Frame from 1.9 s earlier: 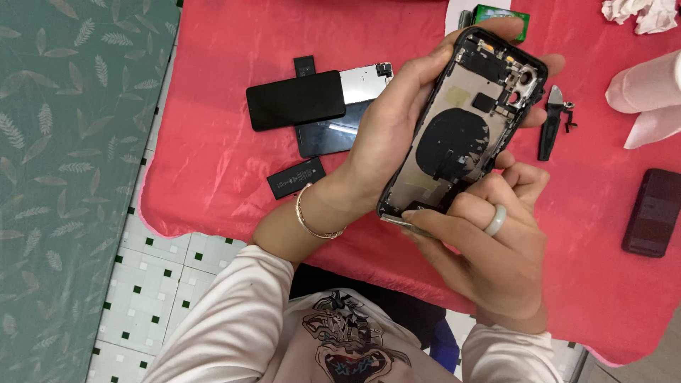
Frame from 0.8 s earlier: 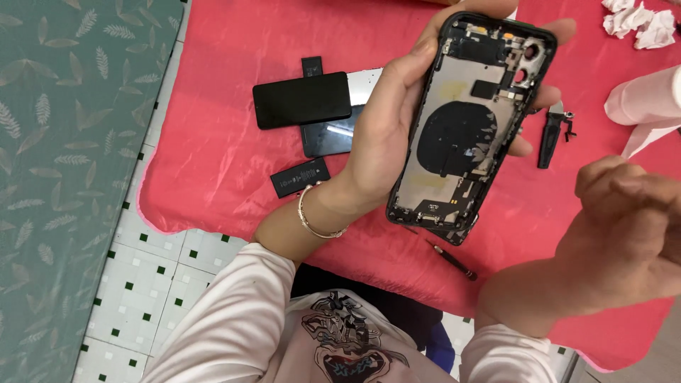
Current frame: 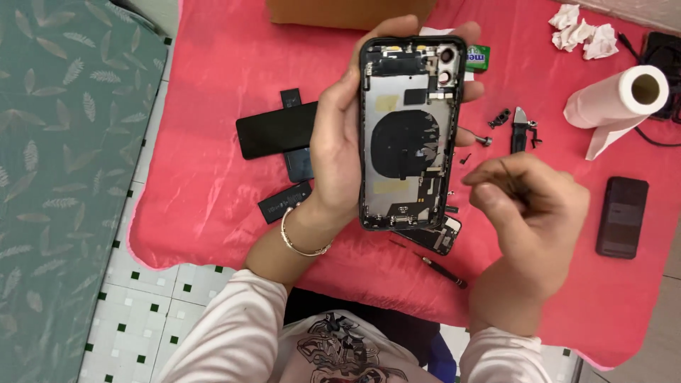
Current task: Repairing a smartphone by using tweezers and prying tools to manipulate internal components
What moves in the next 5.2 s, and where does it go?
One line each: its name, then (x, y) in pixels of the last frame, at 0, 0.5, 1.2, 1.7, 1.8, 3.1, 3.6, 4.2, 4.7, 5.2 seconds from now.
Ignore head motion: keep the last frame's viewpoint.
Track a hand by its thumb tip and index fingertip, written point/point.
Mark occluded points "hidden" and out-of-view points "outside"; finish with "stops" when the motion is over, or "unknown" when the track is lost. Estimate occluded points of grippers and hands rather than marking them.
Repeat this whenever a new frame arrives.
opened black smartphone housing: (410, 133) (405, 133) (404, 133) (412, 140) (423, 147) (477, 208) (488, 204) (481, 197) (458, 190) (454, 200)
metal tweezers: (513, 185) (517, 178) (515, 174) (515, 174) (521, 178) (550, 215) (550, 215) (535, 215) (500, 209) (488, 221)
left hand: (358, 68)/(416, 32) (352, 77)/(408, 33) (357, 63)/(409, 19) (372, 66)/(425, 31) (381, 73)/(443, 47) (436, 136)/(487, 121) (438, 138)/(491, 124) (433, 147)/(477, 119) (415, 157)/(451, 115) (403, 174)/(439, 121)
right hand: (484, 182)/(474, 181) (497, 175)/(503, 172) (508, 171)/(496, 175) (512, 173)/(513, 169) (520, 176)/(520, 171) (544, 196)/(549, 195) (545, 199)/(548, 195) (527, 200)/(530, 194) (492, 195)/(489, 185) (488, 201)/(479, 213)

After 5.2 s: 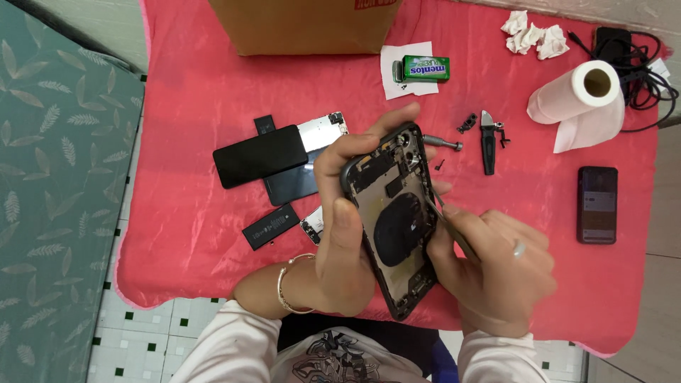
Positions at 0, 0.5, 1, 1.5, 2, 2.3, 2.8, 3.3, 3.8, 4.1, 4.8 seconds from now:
opened black smartphone housing: (396, 223) (396, 233) (393, 233) (399, 239) (432, 248) (431, 252) (430, 256) (445, 264) (442, 268) (442, 268) (452, 270)
metal tweezers: (454, 229) (458, 237) (465, 233) (453, 230) (460, 238) (461, 238) (460, 239) (467, 241) (474, 245) (472, 238) (498, 221)
left hand: (343, 205)/(377, 150) (342, 227)/(368, 144) (352, 250)/(368, 143) (372, 276)/(372, 163) (402, 316)/(404, 185) (395, 324)/(403, 187) (398, 292)/(400, 187) (407, 303)/(410, 203) (403, 307)/(414, 215) (409, 310)/(416, 214) (405, 223)/(451, 177)
right hand: (453, 210)/(445, 223) (446, 224)/(456, 222) (462, 219)/(464, 219) (453, 227)/(449, 219) (457, 214)/(454, 219) (454, 211)/(453, 222) (453, 222)/(452, 213) (454, 229)/(458, 215) (457, 228)/(471, 217) (458, 226)/(474, 215) (483, 210)/(495, 202)

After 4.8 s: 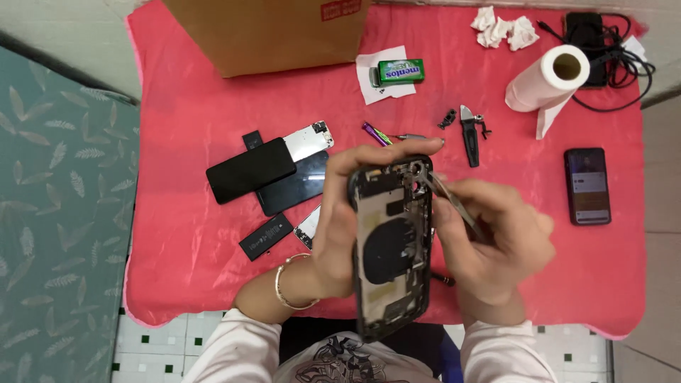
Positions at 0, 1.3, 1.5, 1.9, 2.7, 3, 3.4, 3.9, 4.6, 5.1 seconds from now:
opened black smartphone housing: (393, 247) (415, 234) (413, 233) (413, 235) (407, 234) (405, 235) (406, 235) (392, 240) (403, 230) (413, 228)
metal tweezers: (456, 204) (477, 197) (477, 197) (477, 196) (474, 188) (471, 186) (466, 186) (467, 194) (473, 197) (470, 199)
left hand: (342, 207)/(389, 164) (378, 209)/(412, 170) (375, 206)/(412, 165) (371, 206)/(410, 169) (372, 185)/(412, 160) (373, 182)/(414, 158) (378, 182)/(419, 159) (360, 173)/(402, 155) (364, 193)/(397, 159) (370, 206)/(401, 163)
right hand: (442, 195)/(453, 187) (458, 179)/(468, 179) (456, 175)/(465, 178) (458, 175)/(466, 176) (450, 168)/(462, 174) (449, 171)/(460, 175) (446, 174)/(459, 175) (452, 178)/(464, 182) (456, 182)/(464, 183) (455, 185)/(456, 178)

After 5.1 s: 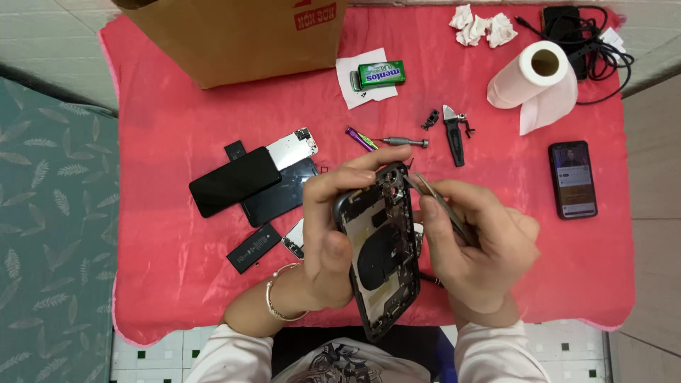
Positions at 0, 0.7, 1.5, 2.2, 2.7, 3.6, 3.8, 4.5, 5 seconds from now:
opened black smartphone housing: (381, 251) (395, 253) (392, 254) (383, 257) (376, 260) (384, 269) (385, 269) (385, 274) (379, 272)
metal tweezers: (447, 210) (455, 204) (452, 200) (450, 198) (454, 210) (432, 209) (431, 209) (430, 214) (435, 210)
left hand: (335, 232)/(368, 183) (354, 240)/(391, 192) (351, 233)/(396, 190) (339, 222)/(387, 184) (332, 222)/(374, 187) (345, 263)/(381, 195) (348, 260)/(384, 201) (335, 258)/(382, 203) (330, 250)/(377, 197)
right hand: (430, 196)/(432, 188) (434, 185)/(443, 185) (429, 182)/(442, 185) (427, 183)/(437, 184) (438, 197)/(448, 191) (427, 197)/(430, 187) (425, 201)/(427, 185) (425, 210)/(435, 196) (423, 201)/(433, 191)

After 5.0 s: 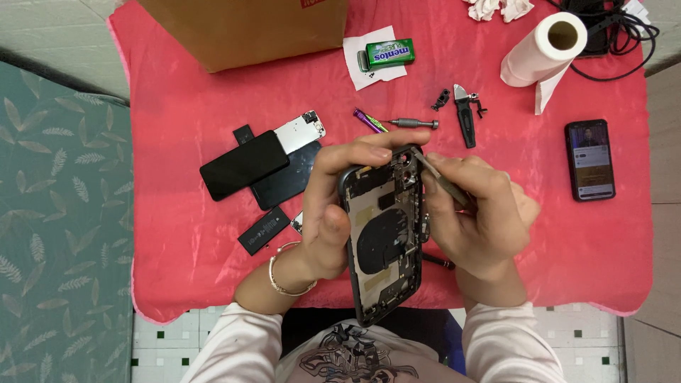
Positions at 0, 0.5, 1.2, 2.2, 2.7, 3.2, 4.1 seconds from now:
metal tweezers: (443, 182) (467, 183) (469, 182) (464, 180) (476, 186) (481, 178) (464, 180)
left hand: (334, 212)/(382, 162) (310, 192)/(368, 151) (349, 212)/(394, 168) (350, 175)/(401, 149) (328, 168)/(383, 144) (334, 187)/(383, 153) (339, 182)/(389, 154)
right hand: (431, 173)/(441, 163) (448, 171)/(459, 168) (444, 163)/(457, 169) (439, 161)/(452, 167) (438, 161)/(463, 168) (448, 155)/(462, 165) (437, 163)/(451, 164)

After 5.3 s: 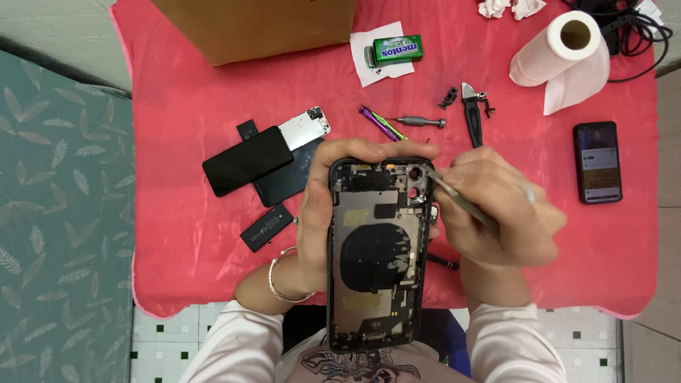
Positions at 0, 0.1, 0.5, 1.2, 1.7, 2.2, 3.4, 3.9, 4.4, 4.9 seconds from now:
opened black smartphone housing: (378, 254) (379, 251) (387, 242) (398, 234) (393, 239) (391, 227) (386, 236) (401, 241) (405, 237) (397, 238)
metal tweezers: (462, 200) (453, 194) (474, 193) (484, 178) (477, 175) (473, 175) (481, 187) (480, 183) (472, 184) (452, 183)
left hand: (318, 185)/(375, 165) (318, 189)/(374, 161) (328, 193)/(383, 158) (347, 197)/(400, 153) (347, 199)/(410, 159) (355, 186)/(417, 151) (340, 169)/(395, 148) (357, 184)/(413, 160) (370, 184)/(427, 161) (361, 174)/(413, 152)
right hand: (440, 190)/(460, 182) (438, 182)/(452, 178) (451, 179)/(468, 172) (454, 157)/(464, 159) (453, 161)/(463, 156) (446, 160)/(460, 156) (454, 169)/(471, 165) (455, 167)/(467, 160) (445, 171)/(461, 164) (433, 169)/(450, 166)

